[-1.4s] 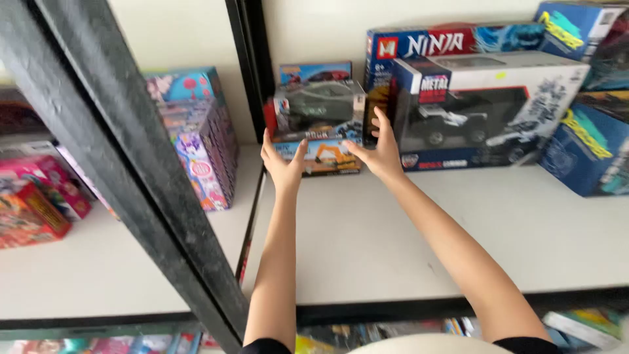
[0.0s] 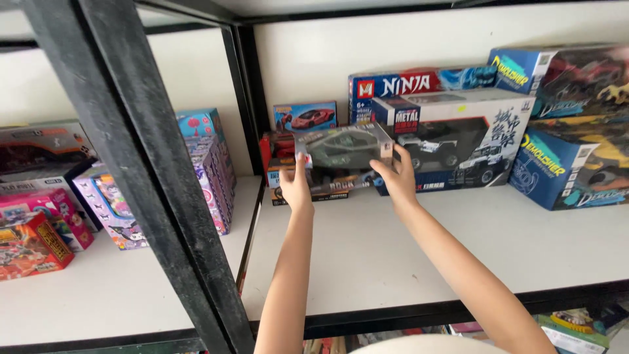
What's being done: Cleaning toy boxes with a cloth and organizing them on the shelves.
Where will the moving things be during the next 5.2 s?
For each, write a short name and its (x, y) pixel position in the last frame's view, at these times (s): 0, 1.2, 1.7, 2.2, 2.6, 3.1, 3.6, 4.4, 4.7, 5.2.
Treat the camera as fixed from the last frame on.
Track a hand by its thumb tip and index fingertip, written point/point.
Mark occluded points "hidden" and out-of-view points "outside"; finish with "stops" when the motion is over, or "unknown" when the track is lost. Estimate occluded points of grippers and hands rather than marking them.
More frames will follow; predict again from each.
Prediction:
grey Rock Crawler toy car box: (344, 157) outside outside outside outside outside outside outside stops
left hand: (300, 156)/(299, 179) outside/(273, 341) outside outside outside outside outside outside outside outside
right hand: (373, 163)/(389, 145) outside outside outside outside outside outside outside outside outside

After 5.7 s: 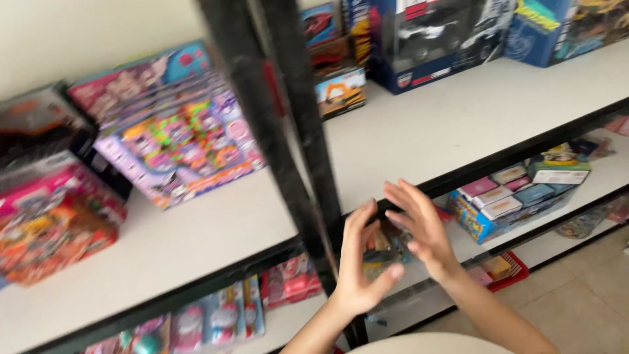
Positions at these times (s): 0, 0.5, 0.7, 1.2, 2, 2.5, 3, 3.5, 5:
orange excavator toy box: (340, 90) (340, 90) (340, 90) (349, 95) (349, 103) (375, 95) (448, 73) (495, 124) outside
left hand: (401, 268)/(369, 206) (418, 123)/(380, 99) (400, 98)/(361, 90) (334, 100)/(296, 105) (335, 105)/(302, 119) (359, 92)/(329, 105) (429, 87)/(389, 89) (452, 168)/(410, 143) outside
right hand: (413, 243)/(403, 180) (449, 117)/(441, 82) (426, 102)/(423, 72) (378, 88)/(385, 69) (374, 94)/(372, 90) (405, 92)/(407, 89) (492, 81)/(501, 75) (577, 143)/(592, 133) outside

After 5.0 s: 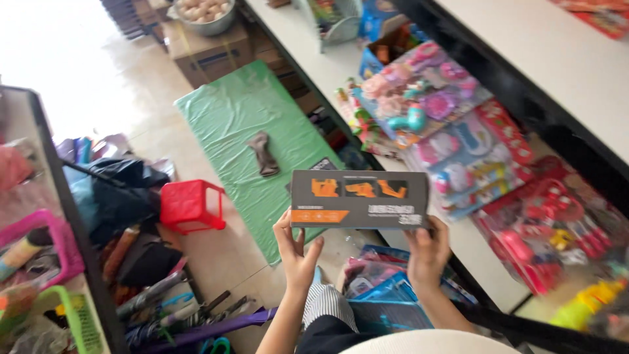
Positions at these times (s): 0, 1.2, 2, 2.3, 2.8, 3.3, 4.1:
orange excavator toy box: (359, 199) (315, 178) (319, 172) (319, 172) (319, 172) hidden hidden
left hand: (321, 239)/(294, 215) (302, 212)/(288, 201) (324, 194)/(306, 177) (393, 190)/(375, 154) (601, 324)/(626, 254) outside outside
right hand: (423, 231)/(428, 219) (349, 164)/(351, 163) (378, 158)/(370, 148) (446, 182)/(426, 154) outside outside outside

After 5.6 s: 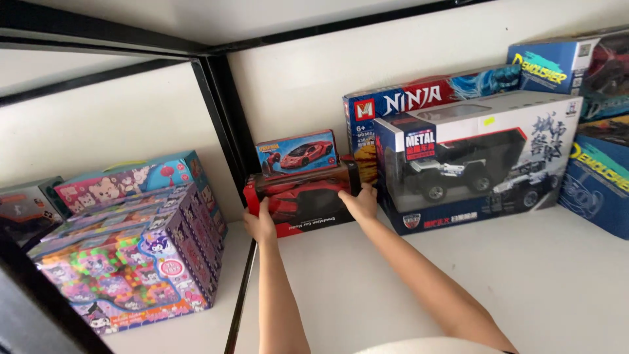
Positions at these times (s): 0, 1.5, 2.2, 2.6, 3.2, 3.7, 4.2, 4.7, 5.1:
red and black model car box: (305, 201) (405, 332) outside outside outside outside outside outside outside
Spider-Man racing car box: (297, 154) (417, 235) outside hidden hidden outside outside outside outside
left hand: (265, 199)/(246, 207) (320, 295)/(313, 273) outside outside outside outside outside unknown
right hand: (340, 193)/(365, 183) (512, 350)/(575, 332) unknown

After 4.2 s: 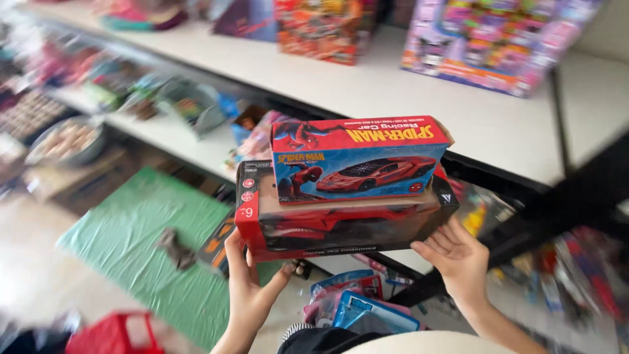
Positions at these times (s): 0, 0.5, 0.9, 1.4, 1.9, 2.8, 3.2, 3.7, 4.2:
red and black model car box: (344, 218) (273, 220) (214, 233) (129, 245) (111, 241) (146, 201) (140, 201) (136, 216) (148, 221)
Spider-Man racing car box: (358, 159) (255, 173) (185, 197) (84, 220) (62, 216) (118, 172) (120, 175) (124, 196) (140, 206)
left hand: (289, 268)/(251, 227) (233, 287)/(175, 273) (176, 311)/(120, 309) (90, 315)/(36, 320) (73, 306)/(23, 308) (84, 236)/(80, 238) (74, 214)/(74, 216) (87, 208)/(85, 210) (102, 208)/(100, 208)
right hand: (417, 248)/(438, 206) (330, 209)/(331, 180) (270, 202)/(270, 189) (178, 203)/(183, 199) (157, 196)/(159, 193) (188, 170)/(196, 176) (179, 191)/(185, 198) (162, 220)/(167, 225) (168, 234)/(173, 238)

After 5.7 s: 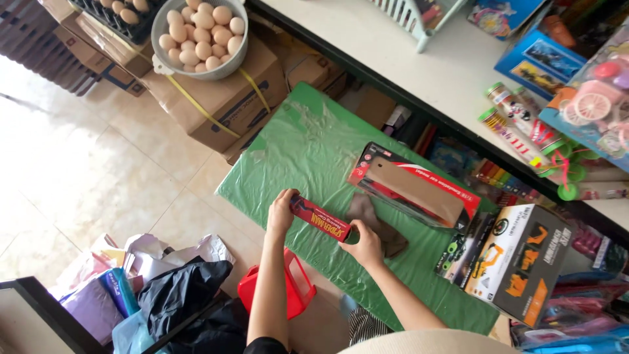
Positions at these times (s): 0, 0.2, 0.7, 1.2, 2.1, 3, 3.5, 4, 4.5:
red and black model car box: (414, 187) (414, 187) (405, 190) (420, 192) (553, 250) outside outside outside outside
brown-grey cloth: (377, 226) (377, 226) (356, 221) (407, 246) (473, 256) (578, 315) outside outside (549, 275)
left hand: (293, 203)/(297, 192) (290, 204)/(292, 190) (350, 193)/(354, 145) (366, 201)/(365, 160) (417, 277)/(402, 229) (494, 300)/(466, 260) (507, 312)/(477, 258) (505, 321)/(495, 257) (473, 266)/(497, 241)
right hand: (340, 241)/(351, 224) (334, 240)/(346, 221) (369, 245)/(365, 225) (423, 249)/(434, 240) (511, 291)/(538, 256) outside outside outside outside

